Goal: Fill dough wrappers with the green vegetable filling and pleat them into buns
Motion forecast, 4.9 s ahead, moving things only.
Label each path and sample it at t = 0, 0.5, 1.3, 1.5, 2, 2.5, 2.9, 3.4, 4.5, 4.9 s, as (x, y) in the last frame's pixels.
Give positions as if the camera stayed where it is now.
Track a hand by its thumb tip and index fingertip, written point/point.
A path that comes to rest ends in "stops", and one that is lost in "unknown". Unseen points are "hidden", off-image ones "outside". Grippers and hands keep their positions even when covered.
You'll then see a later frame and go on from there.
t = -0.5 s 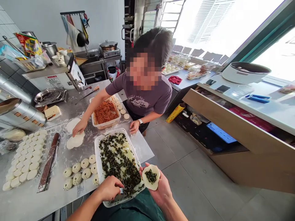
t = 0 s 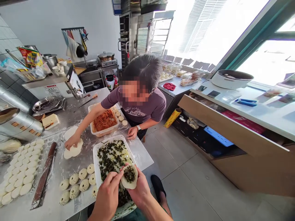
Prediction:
round dough wrapper / pleated bun: (130, 176) (130, 174) (130, 174) (129, 173) (148, 182) (150, 188) (152, 188) (147, 184) (138, 178) (148, 181)
small metal filling spatula: (123, 189) (127, 175) (126, 177) (125, 176) (125, 186) (125, 195) (130, 197) (130, 183) (130, 177) (124, 180)
left hand: (116, 182)/(124, 172) (116, 190)/(125, 179) (119, 191)/(124, 179) (118, 191)/(124, 179) (113, 191)/(118, 188) (123, 197)/(129, 194) (127, 200)/(134, 197) (127, 186)/(132, 179) (118, 187)/(128, 176) (123, 182)/(125, 180)
right hand: (133, 164)/(128, 164) (135, 162)/(129, 162) (135, 162)/(130, 162) (134, 161)/(129, 161) (149, 170)/(144, 170) (150, 176)/(146, 175) (153, 176)/(148, 175) (150, 171)/(146, 171) (143, 163)/(137, 163) (150, 167)/(143, 171)

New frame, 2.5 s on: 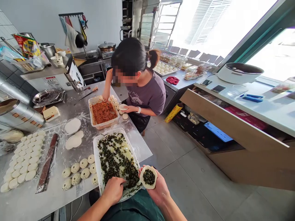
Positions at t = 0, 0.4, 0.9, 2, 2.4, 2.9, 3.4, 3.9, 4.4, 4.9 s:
round dough wrapper / pleated bun: (148, 177) (150, 178) (146, 174) (137, 168) (147, 171) (133, 177) (131, 177) (131, 180) (130, 180) (131, 177)
small metal filling spatula: (124, 183) (129, 185) (130, 173) (130, 167) (124, 170) (125, 169) (124, 175) (129, 186) (128, 182) (131, 180)
left hand: (122, 185)/(128, 182) (127, 187)/(133, 185) (126, 175)/(132, 169) (118, 176)/(127, 166) (122, 171)/(125, 170) (128, 167)/(130, 167) (125, 170)/(130, 165) (125, 173)/(129, 173) (125, 174)/(130, 172) (125, 173)/(130, 169)
right hand: (150, 166)/(145, 166) (153, 167)/(148, 166) (150, 162)/(145, 162) (143, 155)/(137, 155) (149, 159)/(143, 161) (134, 173)/(129, 167) (129, 171)/(127, 168) (128, 173)/(125, 174) (129, 181)/(125, 173) (128, 171)/(125, 171)

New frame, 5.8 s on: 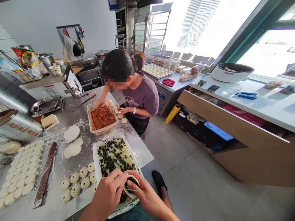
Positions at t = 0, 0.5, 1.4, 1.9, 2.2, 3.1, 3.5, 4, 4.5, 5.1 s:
round dough wrapper / pleated bun: (131, 186) (131, 186) (131, 183) (130, 185) (130, 181) (130, 177) (128, 181) (129, 184) (129, 188) (127, 189)
small metal filling spatula: (129, 190) (133, 192) (132, 190) (133, 195) (131, 190) (131, 188) (131, 191) (132, 195) (130, 201) (128, 202)
left hand: (124, 181)/(130, 176) (124, 182)/(130, 175) (124, 180)/(130, 172) (125, 183)/(130, 179) (122, 179)/(128, 174) (124, 177)/(130, 168) (123, 181)/(129, 173) (122, 183)/(130, 173) (122, 186)/(128, 181) (118, 189)/(126, 180)
right hand: (129, 180)/(125, 177) (127, 180)/(126, 182) (128, 175)/(125, 177) (128, 181)/(124, 181) (129, 175)/(124, 171) (133, 162)/(124, 171) (129, 164)/(123, 175) (130, 165)/(124, 176) (130, 167)/(121, 178) (126, 170)/(120, 181)

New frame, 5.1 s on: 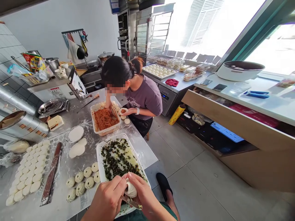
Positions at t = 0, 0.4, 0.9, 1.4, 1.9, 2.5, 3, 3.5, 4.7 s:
round dough wrapper / pleated bun: (131, 189) (129, 189) (129, 190) (128, 192) (126, 193) (123, 193) (119, 194) (86, 197) hidden
small metal filling spatula: (132, 203) (131, 204) (128, 212) (124, 216) (123, 218) (122, 218) (115, 218) (82, 196) (74, 186)
left hand: (121, 189)/(130, 180) (117, 189)/(128, 180) (115, 193)/(126, 185) (113, 197)/(126, 188) (113, 199)/(123, 190) (113, 201)/(121, 191) (109, 201)/(116, 198) (81, 198)/(84, 200) (75, 182)/(79, 179)
right hand: (129, 170)/(124, 181) (128, 168)/(123, 182) (126, 169)/(121, 182) (126, 170)/(119, 184) (125, 170)/(119, 187) (122, 170)/(116, 188) (117, 172)/(113, 188) (128, 176)/(126, 185) unknown

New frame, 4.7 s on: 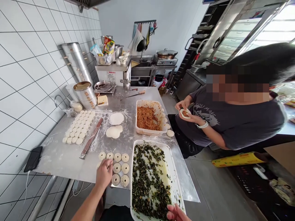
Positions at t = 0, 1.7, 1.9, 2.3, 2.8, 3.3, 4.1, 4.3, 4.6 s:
round dough wrapper: (115, 133) (145, 157) (166, 196) (166, 205) outside outside outside outside (186, 201)
small metal filling spatula: (109, 166) (137, 162) (142, 174) (151, 196) hidden hidden (168, 219) (169, 215) (191, 202)
left hand: (111, 163)/(113, 161) (144, 163)/(145, 160) unknown

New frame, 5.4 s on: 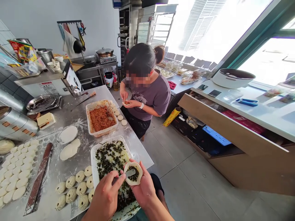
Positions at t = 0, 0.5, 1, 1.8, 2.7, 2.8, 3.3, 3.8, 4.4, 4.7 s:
round dough wrapper: (133, 173) (135, 175) (133, 176) (154, 192) (136, 180) (133, 176) (134, 177) (134, 175) (138, 182) (150, 181)
small metal filling spatula: (128, 174) (121, 174) (129, 178) (129, 195) (128, 176) (129, 177) (129, 178) (129, 177) (128, 181) (120, 190)
left hand: (115, 185)/(125, 175) (114, 183)/(118, 174) (112, 191)/(123, 178) (125, 197)/(130, 195) (120, 186)/(127, 174) (118, 190)/(129, 177) (118, 191)/(127, 178) (116, 190)/(126, 178) (110, 196)/(121, 184) (115, 192)/(120, 191)
right hand: (139, 160)/(132, 160) (136, 165)/(132, 161) (139, 163)/(133, 162) (155, 181)/(149, 178) (140, 168)/(135, 168) (137, 164)/(132, 164) (139, 163)/(134, 163) (140, 162)/(134, 162) (144, 167)/(137, 166) (150, 170)/(146, 170)

